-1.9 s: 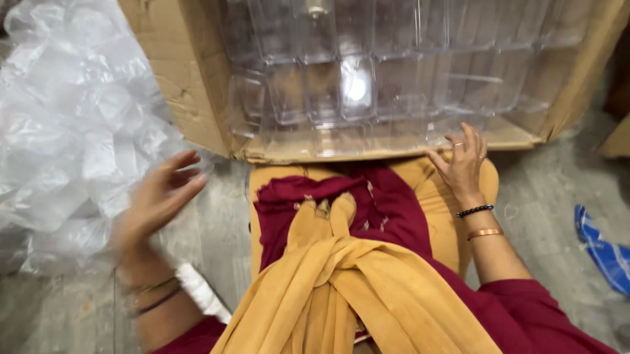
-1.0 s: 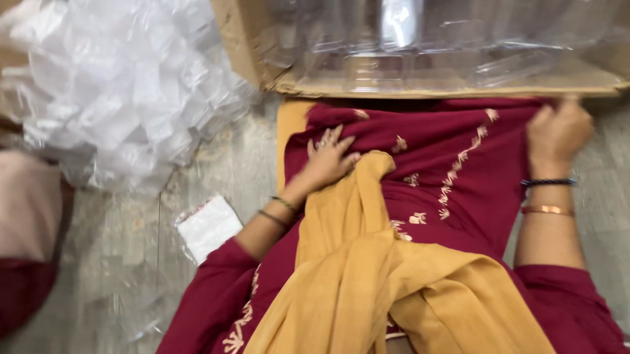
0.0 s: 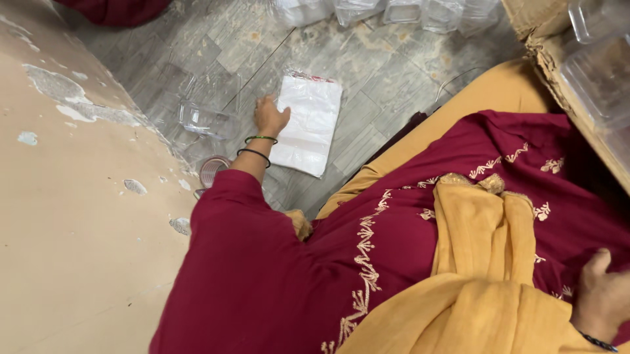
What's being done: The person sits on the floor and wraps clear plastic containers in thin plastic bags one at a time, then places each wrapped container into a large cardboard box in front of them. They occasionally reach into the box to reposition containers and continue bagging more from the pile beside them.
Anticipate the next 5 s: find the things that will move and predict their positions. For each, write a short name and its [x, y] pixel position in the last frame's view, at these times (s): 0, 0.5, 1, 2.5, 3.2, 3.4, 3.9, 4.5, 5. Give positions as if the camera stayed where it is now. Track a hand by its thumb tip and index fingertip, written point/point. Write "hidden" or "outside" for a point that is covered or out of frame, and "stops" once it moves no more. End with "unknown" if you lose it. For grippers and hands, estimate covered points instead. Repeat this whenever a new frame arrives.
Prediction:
flat pack of white plastic bags: [307, 123] [338, 71] [469, 149] [447, 133] [461, 138] [458, 138] [446, 137] [447, 140] [333, 119]
left hand: [291, 104]/[276, 93] [350, 49]/[342, 59] [453, 84]/[441, 52] [412, 76]/[426, 87] [417, 73]/[422, 86] [426, 84]/[422, 97] [398, 73]/[383, 81] [392, 79]/[377, 85] [391, 102]/[386, 64]
right hand: [602, 260]/[618, 274] [589, 202]/[612, 199] [501, 162]/[511, 153] [477, 127]/[484, 140] [505, 167]/[506, 161] [482, 160]/[487, 160] [513, 179]/[509, 180] [518, 172]/[504, 163] outside

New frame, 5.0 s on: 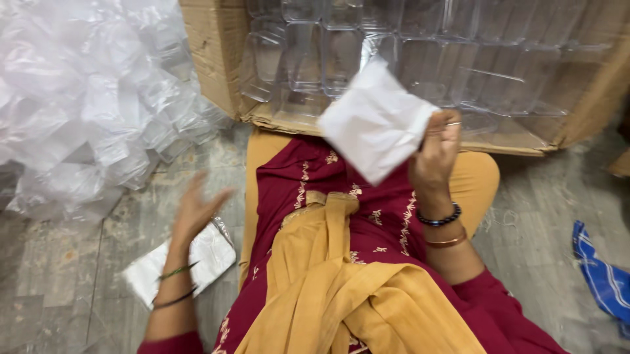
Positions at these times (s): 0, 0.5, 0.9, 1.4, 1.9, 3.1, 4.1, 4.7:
bunch of thin plastic bags: [376, 120] [341, 121] [353, 140] [304, 145] [312, 157] [328, 153] [317, 152] outside
left hand: [234, 199]/[209, 179] [320, 113]/[333, 105] [331, 130]/[338, 115] [313, 101]/[323, 126] [310, 111]/[319, 128] [335, 122]/[326, 128] [313, 115]/[316, 126] outside
right hand: [437, 113]/[431, 115] [383, 143]/[385, 143] [387, 116]/[366, 101] [313, 123]/[317, 120] [320, 123]/[327, 130] [368, 116]/[362, 113] [352, 104]/[349, 113] unknown

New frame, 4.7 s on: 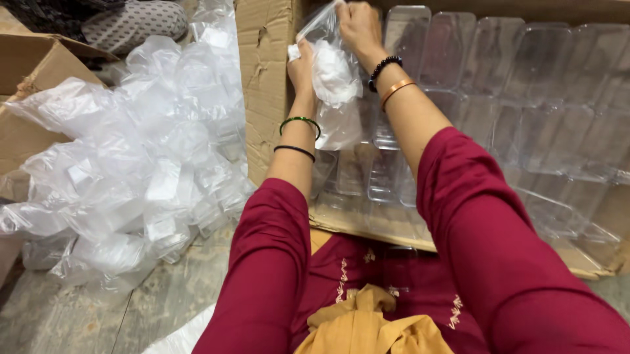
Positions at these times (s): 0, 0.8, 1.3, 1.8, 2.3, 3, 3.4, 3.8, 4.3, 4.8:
bunch of thin plastic bags: [330, 79] [293, 288] [234, 318] [221, 274] [314, 265] [320, 262] [340, 257] [355, 256] [352, 265] [364, 214]
clear plastic container: [349, 44] [317, 259] [224, 254] stops
clear plastic container: [314, 164] [314, 164] [314, 164] [314, 165] [348, 227] [438, 239] [414, 225] hidden hidden hidden
left hand: [303, 18]/[313, 41] [300, 243]/[311, 246] [216, 250]/[228, 252] [223, 239]/[216, 243] [337, 232]/[324, 191] [334, 228]/[335, 222] [354, 223]/[351, 220] [376, 229]/[363, 236] [375, 231]/[374, 241] [392, 195]/[391, 187]

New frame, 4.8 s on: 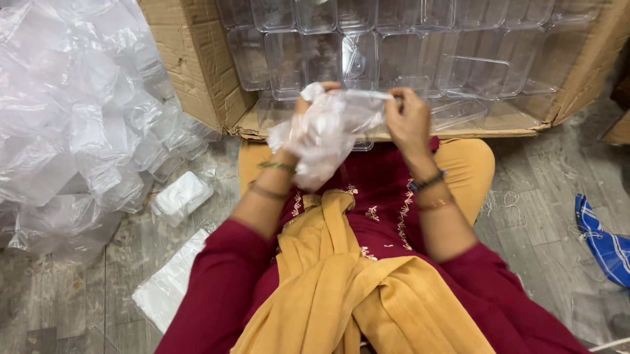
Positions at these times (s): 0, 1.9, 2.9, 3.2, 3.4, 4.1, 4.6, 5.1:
bunch of thin plastic bags: [320, 133] [240, 192] [320, 191] [316, 212] [306, 217] [255, 218] [245, 248] [214, 231]
clear plastic container: hidden hidden hidden [336, 210] [343, 220] [262, 182] [275, 208] [191, 180]
left hand: [344, 105]/[342, 99] [227, 167]/[227, 164] [317, 161]/[321, 166] [314, 188]/[317, 193] [318, 197]/[320, 194] [246, 169]/[257, 165] [249, 198]/[269, 200] [179, 181]/[176, 200]

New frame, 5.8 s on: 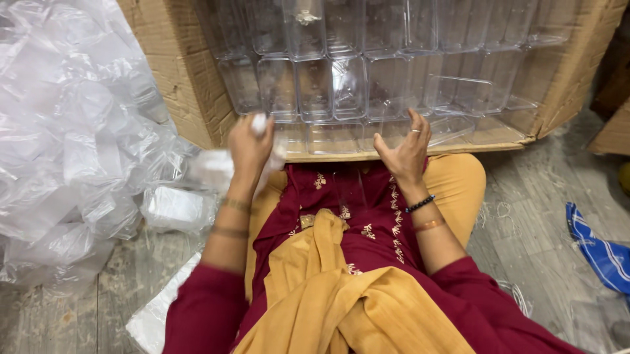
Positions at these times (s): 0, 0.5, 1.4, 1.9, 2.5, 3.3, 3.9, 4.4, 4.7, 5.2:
bunch of thin plastic bags: [224, 162] [247, 143] [257, 124] [261, 163] [270, 222] [289, 214] [267, 230] [232, 224] [232, 227] [230, 222]
clear plastic container: [314, 90] [314, 90] [309, 90] [321, 130] [277, 184] [283, 184] [269, 194] [270, 197] [266, 193] [266, 193]
left hand: [272, 122]/[261, 119] [298, 106]/[287, 85] [298, 89]/[288, 90] [311, 135]/[302, 136] [266, 194]/[266, 205] [296, 183]/[266, 139] [287, 196]/[246, 156] [302, 221]/[256, 169] [299, 214]/[249, 168] [298, 211]/[247, 167]
right hand: [377, 136]/[410, 109] [346, 157]/[371, 125] [348, 162]/[371, 126] [341, 155]/[363, 119] [290, 192]/[296, 166] [317, 192]/[316, 151] [295, 198]/[291, 166] [288, 196]/[285, 176] [287, 201]/[285, 179] [290, 208]/[289, 187]

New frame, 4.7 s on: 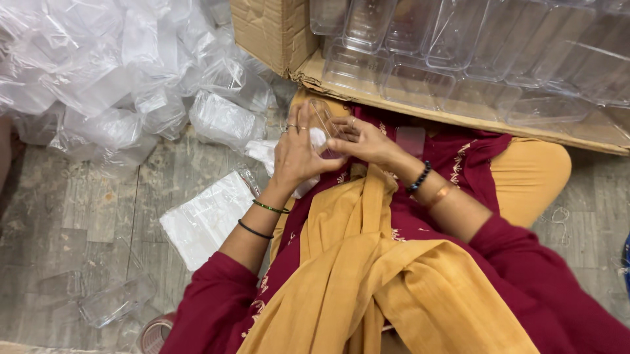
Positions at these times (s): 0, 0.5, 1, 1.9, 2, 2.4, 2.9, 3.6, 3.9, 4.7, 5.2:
bunch of thin plastic bags: [271, 157] [270, 152] [314, 180] [316, 176] [318, 169] [324, 173] [326, 174] [313, 165] [321, 168] [306, 199] [308, 200]
clear plastic container: [323, 131] [322, 130] [331, 145] [346, 140] [342, 130] [351, 133] [352, 129] [320, 118] [325, 119] [352, 159] [350, 165]
left hand: [340, 163]/[302, 100] [339, 159]/[300, 98] [325, 123]/[332, 132] [327, 138]/[329, 110] [311, 120]/[329, 103] [332, 119]/[340, 92] [345, 122]/[349, 100] [292, 103]/[315, 105] [310, 106]/[323, 114] [346, 176]/[340, 133] [356, 185]/[348, 136]
right hand: [332, 146]/[333, 123] [334, 154]/[336, 132] [336, 175]/[344, 124] [386, 133]/[388, 123] [400, 113]/[398, 101] [370, 136]/[382, 100] [369, 147]/[380, 105] [333, 137]/[337, 106] [339, 147]/[344, 116] [365, 184]/[360, 141] [367, 192]/[365, 150]

